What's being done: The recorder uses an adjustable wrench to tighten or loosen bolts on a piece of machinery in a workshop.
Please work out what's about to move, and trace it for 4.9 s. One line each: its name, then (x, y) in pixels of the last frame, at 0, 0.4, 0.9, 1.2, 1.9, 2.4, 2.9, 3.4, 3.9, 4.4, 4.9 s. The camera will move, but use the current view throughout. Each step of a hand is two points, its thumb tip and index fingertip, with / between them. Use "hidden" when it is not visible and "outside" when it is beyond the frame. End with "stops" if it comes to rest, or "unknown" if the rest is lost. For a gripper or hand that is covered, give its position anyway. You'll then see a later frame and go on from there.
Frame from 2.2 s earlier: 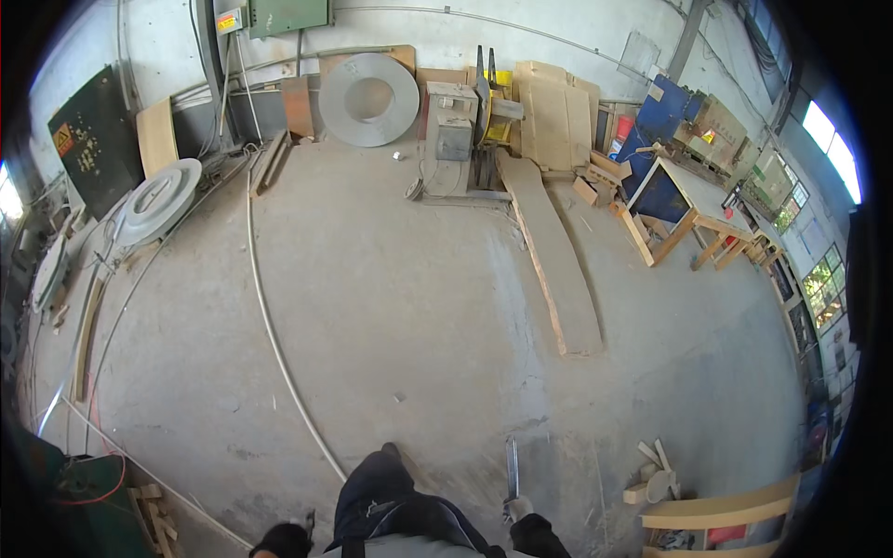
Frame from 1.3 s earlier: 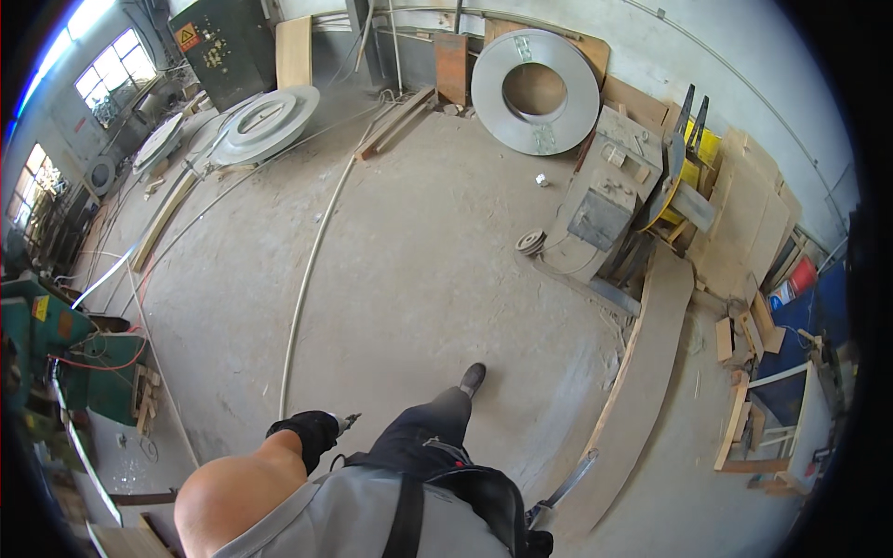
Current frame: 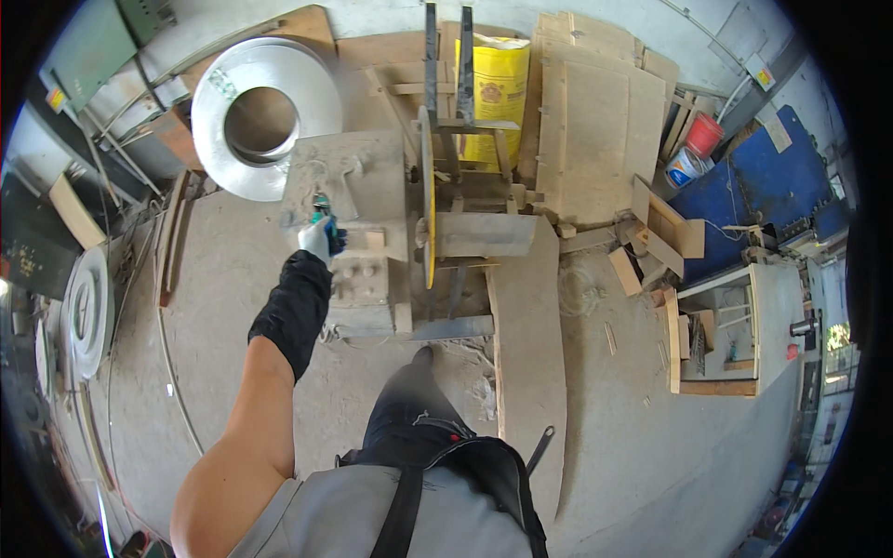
green-handled snips: (322, 212) (309, 194) (317, 196) stops
adjustable wrench: (539, 452) (558, 444) (576, 318) (597, 306) (386, 266) (347, 301) (339, 212) (347, 187) (353, 175) stops
L-shaped hex key: (349, 188) (349, 188) (349, 188) (349, 188) (349, 188) (341, 179) (428, 143) (603, 242) (529, 110) (481, 98) (476, 109)
decoiler reel with yellow disc and metal arms: (458, 198) (458, 198) (458, 198) (458, 198) (458, 198) (458, 198) (458, 198) (458, 198) (462, 177) (463, 176) (482, 158)
left hand: (322, 217)/(328, 223) (308, 209)/(307, 200) (528, 260)/(518, 251) (594, 335)/(576, 323) (434, 328)/(433, 330) (396, 362)/(397, 362) (364, 258)/(358, 266) (371, 223)/(349, 227) (423, 156)/(405, 156) (415, 178)/(405, 179) (428, 132)/(407, 123)
right hand: (509, 481)/(510, 486) (542, 465)/(542, 468) (596, 332)/(595, 334) (597, 302)/(592, 305) (458, 222)/(451, 213) (343, 207)/(356, 199) (429, 182)/(430, 182) (586, 254)/(582, 251) (526, 120)/(515, 122) (488, 104)/(482, 106) (483, 114)/(477, 114)

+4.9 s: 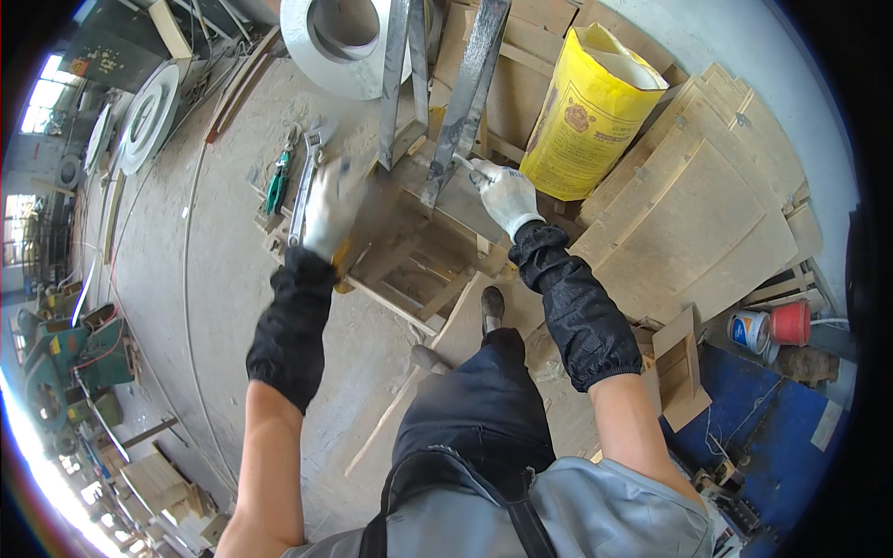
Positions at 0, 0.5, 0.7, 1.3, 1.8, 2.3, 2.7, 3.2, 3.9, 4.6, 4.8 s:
L-shaped hex key: (466, 165) (458, 170) (460, 174) (461, 178) (456, 172) (441, 172) (452, 170) (452, 170) (454, 170) (443, 181) (448, 177)
decoiler reel with yellow disc and metal arms: (414, 240) (425, 244) (432, 241) (433, 240) (433, 246) (380, 261) (347, 298) (386, 275) (404, 245) stops
left hand: (360, 183)/(345, 162) (412, 21)/(403, 30) (418, 28)/(412, 32) (403, 29)/(401, 33) (389, 40)/(386, 44) (347, 58)/(338, 54) (370, 55)/(352, 48) (351, 59)/(330, 36) (366, 53)/(364, 61) (362, 56)/(359, 62) (363, 65)/(360, 73)
right hand: (475, 175)/(478, 167) (466, 186)/(468, 174) (462, 187)/(465, 178) (463, 191)/(465, 179) (474, 182)/(467, 170) (462, 178)/(449, 167) (451, 167)/(457, 163) (460, 161)/(446, 152) (451, 162)/(450, 158) (444, 177)/(447, 179) (454, 177)/(451, 170)

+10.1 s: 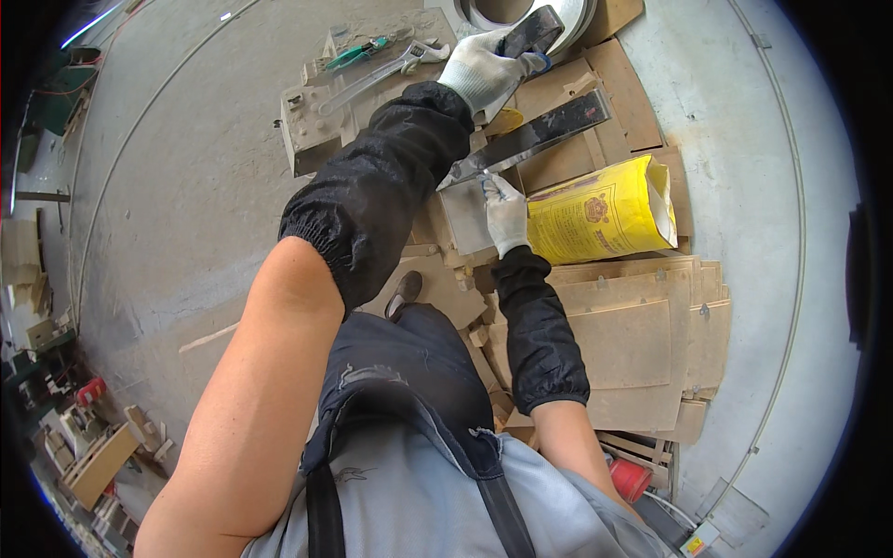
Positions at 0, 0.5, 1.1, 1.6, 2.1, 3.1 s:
L-shaped hex key: (488, 180) (491, 179) hidden hidden hidden (398, 333)
triangular metal bracket: (533, 137) (533, 137) (533, 137) (539, 114) (562, 151) (326, 271)
decoiler reel with yellow disc and metal arms: (435, 202) (434, 202) (403, 187) stops
left hand: (539, 64)/(525, 59) (537, 62)/(525, 59) (540, 126)/(533, 66) (558, 131)/(547, 116) (571, 169)/(559, 151) (340, 278)/(339, 261)
right hand: (488, 180)/(488, 176) (499, 186)/(488, 175) (473, 176)/(484, 174) (478, 175)/(481, 171) (534, 349)/(535, 337) (421, 326)/(393, 325)

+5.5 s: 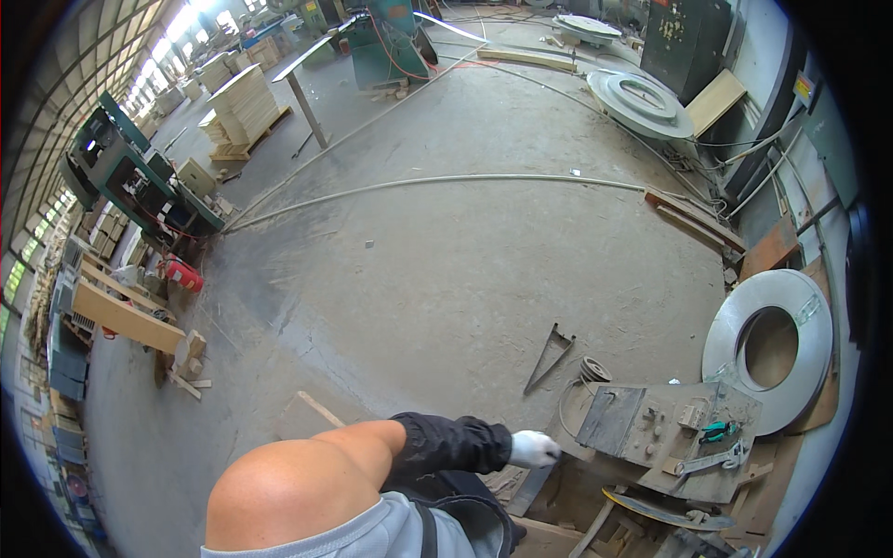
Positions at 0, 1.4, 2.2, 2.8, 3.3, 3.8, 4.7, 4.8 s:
L-shaped hex key: hidden (530, 486) outside outside outside outside hidden hidden
decoiler reel with yellow disc and metal arms: (649, 533) (651, 513) (642, 531) (631, 535) (638, 545) (652, 554) (647, 532) (644, 528)
left hand: (552, 462)/(551, 460) (515, 458)/(512, 454) (551, 500)/(575, 484) (589, 471)/(597, 465) unknown

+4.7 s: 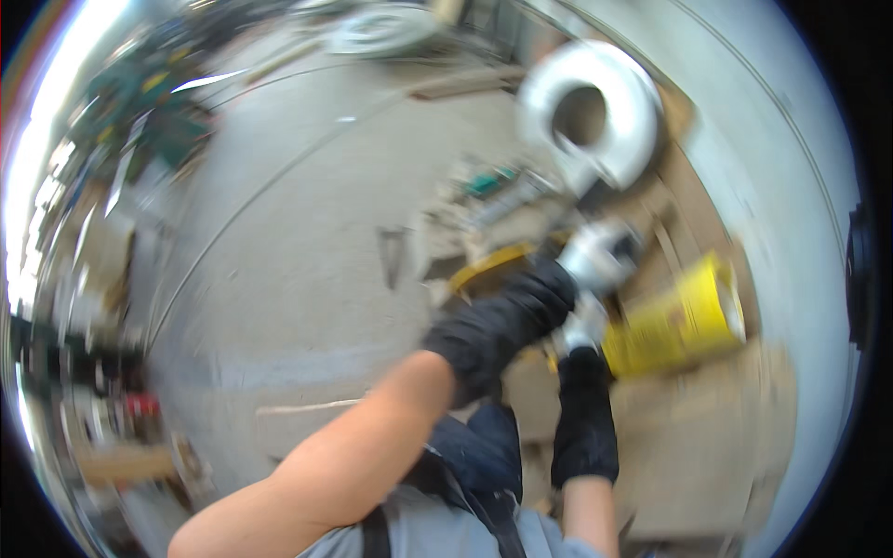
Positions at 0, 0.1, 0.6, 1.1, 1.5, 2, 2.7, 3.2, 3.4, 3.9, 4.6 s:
decoiler reel with yellow disc and metal arms: (527, 300) (517, 303) (508, 299) (511, 293) (568, 313) (579, 320) (580, 317) (584, 319) (580, 319) (582, 316) (600, 322)
left hand: (635, 261)/(638, 246) (654, 272)/(659, 258) (658, 258)/(660, 241) stops
right hand: (575, 300)/(578, 301) (574, 292)/(575, 292) (526, 274)/(528, 270) (594, 300)/(599, 301) (604, 296)/(597, 286) (599, 288)/(599, 282) (594, 290)/(594, 279) (602, 288)/(597, 275) (601, 288)/(599, 279) (593, 287)/(596, 281) (601, 290)/(593, 278)

